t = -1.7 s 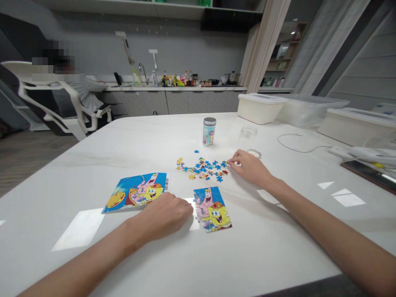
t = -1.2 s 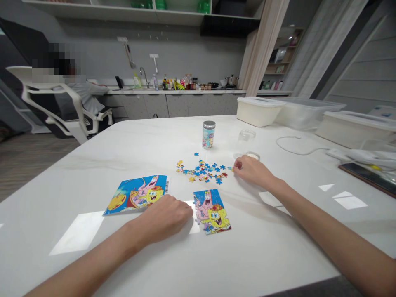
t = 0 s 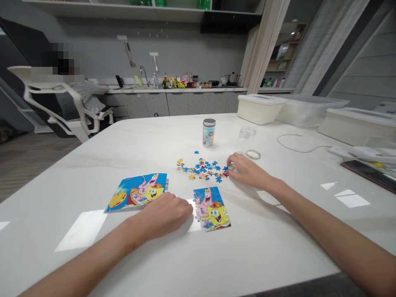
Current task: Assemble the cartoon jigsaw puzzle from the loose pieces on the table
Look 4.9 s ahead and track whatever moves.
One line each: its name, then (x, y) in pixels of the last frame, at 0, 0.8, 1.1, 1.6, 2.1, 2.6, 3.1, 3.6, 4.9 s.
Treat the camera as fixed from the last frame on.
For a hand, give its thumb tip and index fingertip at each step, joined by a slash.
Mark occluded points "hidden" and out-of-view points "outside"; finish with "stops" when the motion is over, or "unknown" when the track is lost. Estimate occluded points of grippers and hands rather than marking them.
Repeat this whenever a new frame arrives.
left hand: (179, 210)/(177, 221) (179, 209)/(177, 221) (180, 209)/(177, 222) (182, 207)/(177, 217) (187, 193)/(189, 178) (188, 192)/(189, 178) (185, 191)/(185, 186) (180, 192)/(183, 192) (168, 206)/(151, 207)
right hand: (231, 170)/(228, 168) (230, 170)/(225, 170) (233, 169)/(225, 171) (225, 169)/(219, 171) (210, 184)/(200, 183) (212, 181)/(205, 180) (214, 180)/(210, 180) (214, 179)/(210, 176) (215, 174)/(211, 173)

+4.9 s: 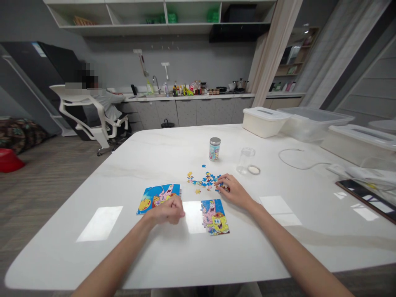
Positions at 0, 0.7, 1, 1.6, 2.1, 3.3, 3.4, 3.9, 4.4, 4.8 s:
blue jigsaw piece: hidden hidden hidden (229, 184) (229, 184) (233, 184) (232, 185) (237, 172) (238, 181) (237, 181)
left hand: (183, 214)/(170, 213) (190, 182)/(187, 180) (188, 186)/(188, 183) (188, 185)/(186, 183) (186, 184)/(185, 183) (193, 189)/(196, 187) (193, 190)/(197, 186) (194, 189)/(195, 183) (195, 186)/(193, 183) (192, 182)/(191, 178)
right hand: (219, 187)/(215, 186) (226, 182)/(222, 181) (226, 182)/(223, 180) (234, 179)/(231, 177) (233, 184)/(231, 181) (236, 184)/(233, 183) (236, 183)/(233, 183) (241, 172)/(241, 169) (244, 180)/(240, 178) (244, 180)/(240, 179)

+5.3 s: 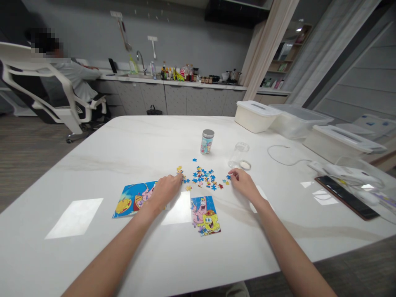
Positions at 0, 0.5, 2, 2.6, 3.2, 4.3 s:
pink patterned jigsaw piece: (200, 185) (200, 185) (203, 184) (202, 185) (199, 197) (200, 204)
left hand: (180, 180)/(180, 179) (179, 180)/(179, 179) (179, 178)/(178, 177) (180, 182)/(181, 181) (186, 190)/(185, 188) (199, 208)/(195, 213)
right hand: (232, 176)/(228, 175) (213, 185)/(208, 183) (207, 186)/(205, 187) (206, 187)/(206, 189) (202, 198)/(199, 198) (203, 209)/(200, 206)

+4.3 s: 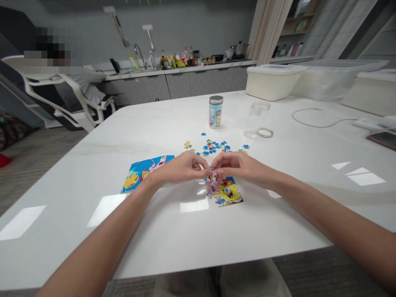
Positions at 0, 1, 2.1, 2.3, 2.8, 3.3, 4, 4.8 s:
pink patterned jigsaw piece: (212, 172) (212, 201) (219, 204) stops
left hand: (211, 175)/(208, 183) (200, 212)/(210, 208) (202, 213)/(211, 210) (202, 211)/(211, 208) (202, 209)/(210, 208) (201, 197)/(205, 185) (201, 192)/(203, 184) (200, 192)/(203, 184)
right hand: (216, 174)/(213, 172) (219, 196)/(212, 201) (227, 204)/(225, 204) (226, 204)/(225, 204) (223, 200)/(223, 203) (225, 164)/(225, 169) (224, 169)/(223, 171) (224, 169)/(225, 170)

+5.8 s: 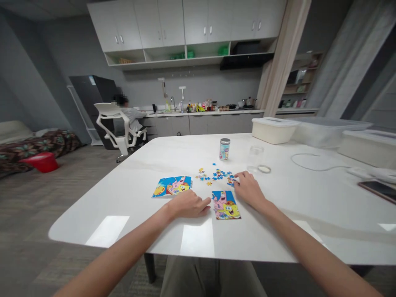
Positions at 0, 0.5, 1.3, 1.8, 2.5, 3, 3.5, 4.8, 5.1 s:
left hand: (207, 207)/(203, 205) (206, 205)/(199, 206) (206, 182)/(205, 182) (208, 185)/(208, 185) stops
right hand: (236, 181)/(234, 178) (235, 181)/(230, 181) (231, 184)/(227, 183) (234, 185)/(226, 184) (225, 187)/(220, 187) (224, 187)/(221, 188) stops

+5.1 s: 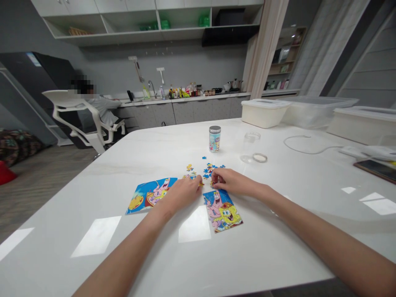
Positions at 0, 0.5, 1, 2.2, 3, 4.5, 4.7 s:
red multicolored jigsaw piece: (213, 183) (213, 182) (213, 182) (207, 173) (208, 175) (210, 171) (209, 171)
left hand: (199, 186)/(199, 183) (198, 186)/(198, 183) (198, 185)/(198, 183) (207, 173)/(204, 180) (210, 178)/(208, 184) (199, 174)/(188, 181) (201, 174)/(192, 181)
right hand: (215, 185)/(215, 184) (215, 184)/(211, 180) (216, 183)/(212, 185) (209, 174)/(209, 172) (209, 178)/(209, 172) (215, 182)/(213, 171) (212, 180)/(212, 170)

